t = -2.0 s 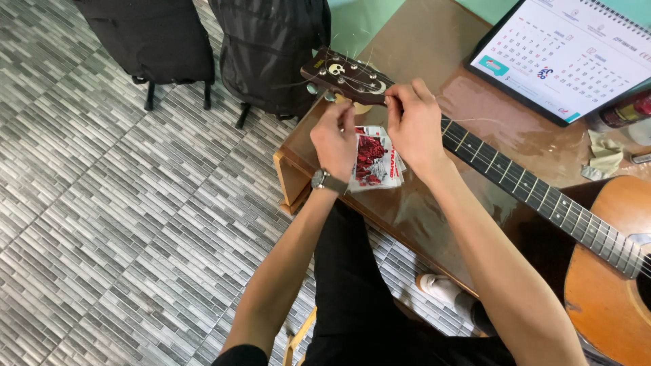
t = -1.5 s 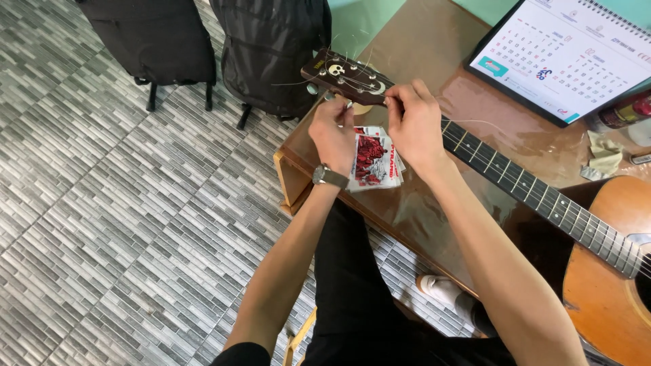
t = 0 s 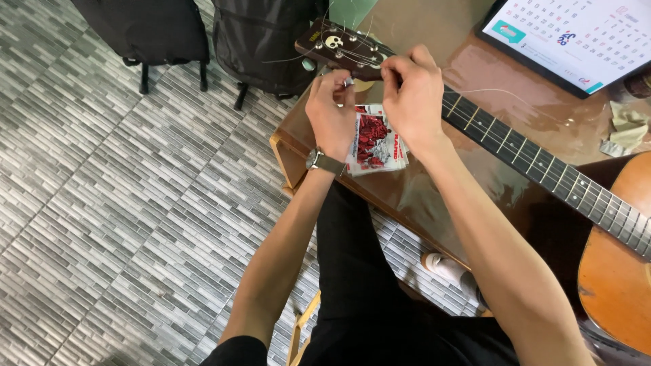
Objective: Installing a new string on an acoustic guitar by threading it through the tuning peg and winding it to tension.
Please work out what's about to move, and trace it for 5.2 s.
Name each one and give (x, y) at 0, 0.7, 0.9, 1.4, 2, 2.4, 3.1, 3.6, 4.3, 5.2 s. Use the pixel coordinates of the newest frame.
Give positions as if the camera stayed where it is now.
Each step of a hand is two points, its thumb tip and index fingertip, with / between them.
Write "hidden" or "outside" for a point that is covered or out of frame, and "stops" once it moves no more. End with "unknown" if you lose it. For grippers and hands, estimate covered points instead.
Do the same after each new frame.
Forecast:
thin metal guitar string: (386, 69) (386, 68) (381, 65) (373, 59) (360, 66) (355, 64) (357, 62) (358, 66) (367, 66) (368, 65)
left hand: (349, 88)/(350, 74) (350, 86)/(354, 76) (348, 73)/(352, 60) (358, 66)/(357, 61) (300, 71)/(304, 68) (274, 86)/(278, 88) (264, 78)/(264, 79) (337, 116)/(323, 106) (341, 77)/(346, 79) (355, 81)/(344, 88)
right hand: (392, 70)/(383, 70) (391, 69)/(383, 69) (386, 68)/(380, 66) (373, 63)/(383, 49) (422, 91)/(408, 83) (425, 95)/(407, 86) (447, 119)/(429, 101) (448, 131)/(425, 102) (451, 124)/(427, 98) (452, 125)/(428, 98)

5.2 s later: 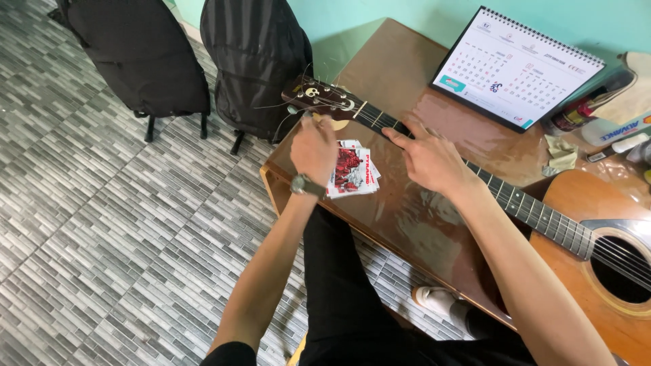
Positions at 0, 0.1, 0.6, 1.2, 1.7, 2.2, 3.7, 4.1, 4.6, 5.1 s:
left hand: (329, 121)/(321, 127) (332, 126)/(319, 119) (323, 123)/(315, 122) (329, 130)/(321, 124) (317, 125)/(328, 129) (316, 120)/(329, 130) (320, 126)/(321, 121) (327, 128)/(322, 124) stops
right hand: (404, 151)/(385, 131) (404, 151)/(385, 130) (403, 153)/(386, 134) (405, 152)/(382, 133) (405, 151)/(381, 132) (390, 151)/(376, 126) (363, 127)/(360, 121) (363, 125)/(357, 117) (349, 119)/(349, 112) (362, 109)/(358, 104)

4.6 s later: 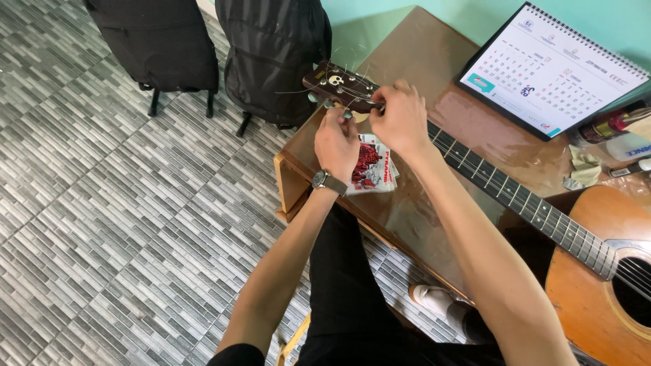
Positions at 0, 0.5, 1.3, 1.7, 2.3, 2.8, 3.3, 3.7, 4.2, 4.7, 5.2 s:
left hand: (350, 121)/(345, 114) (351, 121)/(346, 113) (350, 121)/(346, 115) (350, 115)/(344, 118) (347, 124)/(339, 108) (352, 119)/(347, 112) (344, 111)/(354, 120) (352, 112)/(353, 122) (345, 111)/(356, 123) (355, 117)/(349, 116) (341, 112)/(350, 121)
right hand: (374, 112)/(375, 104) (390, 102)/(389, 97) (382, 102)/(375, 103) (378, 103)/(372, 108) (413, 128)/(413, 124) (401, 122)/(398, 113) (403, 118)/(393, 114) (402, 142)/(393, 120) (416, 143)/(390, 121) stops

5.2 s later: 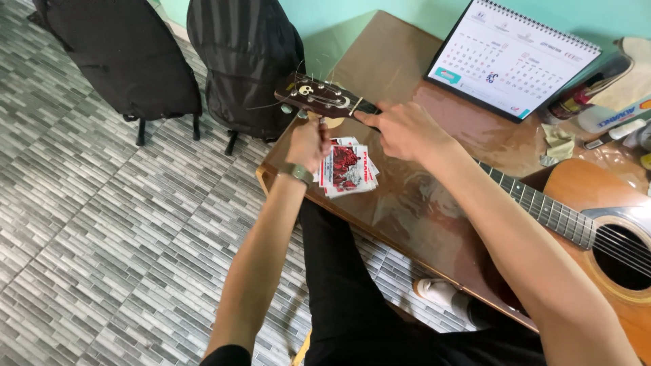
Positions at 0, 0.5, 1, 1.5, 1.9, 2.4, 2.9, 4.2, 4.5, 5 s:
left hand: (314, 120)/(323, 128) (328, 117)/(315, 128) (310, 121)/(322, 130) (312, 121)/(320, 126) (317, 121)/(320, 128) (321, 117)/(323, 129) (323, 116)/(316, 122) (314, 118)/(322, 128) (313, 124)/(318, 129) (324, 121)/(318, 124)

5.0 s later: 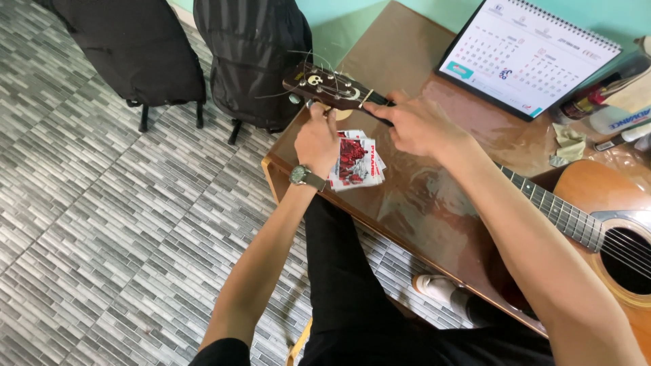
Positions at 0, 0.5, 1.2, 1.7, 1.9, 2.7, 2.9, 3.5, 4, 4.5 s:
right hand: (392, 133)/(367, 112) (393, 132)/(367, 112) (445, 167)/(433, 144) (439, 174)/(440, 166) (394, 136)/(395, 126) (379, 127)/(369, 114) (387, 133)/(371, 118) (392, 130)/(371, 113) stops

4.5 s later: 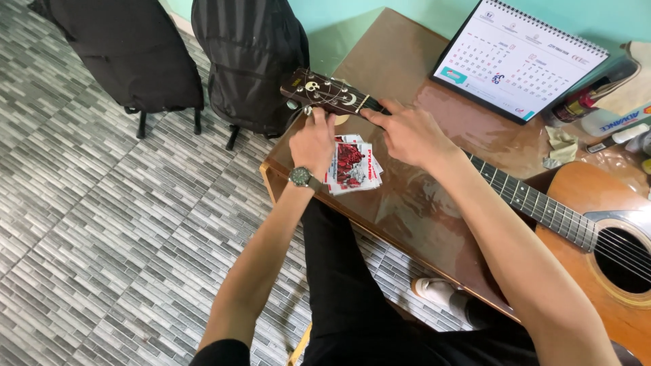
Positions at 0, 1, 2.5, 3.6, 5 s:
left hand: (334, 117)/(320, 112) (330, 120)/(317, 118) (330, 112)/(334, 122) (320, 114)/(325, 115) (331, 120)/(323, 119)
right hand: (387, 133)/(366, 114) (384, 140)/(364, 117) (393, 144)/(368, 110) (513, 204)/(510, 195) (378, 146)/(370, 118)

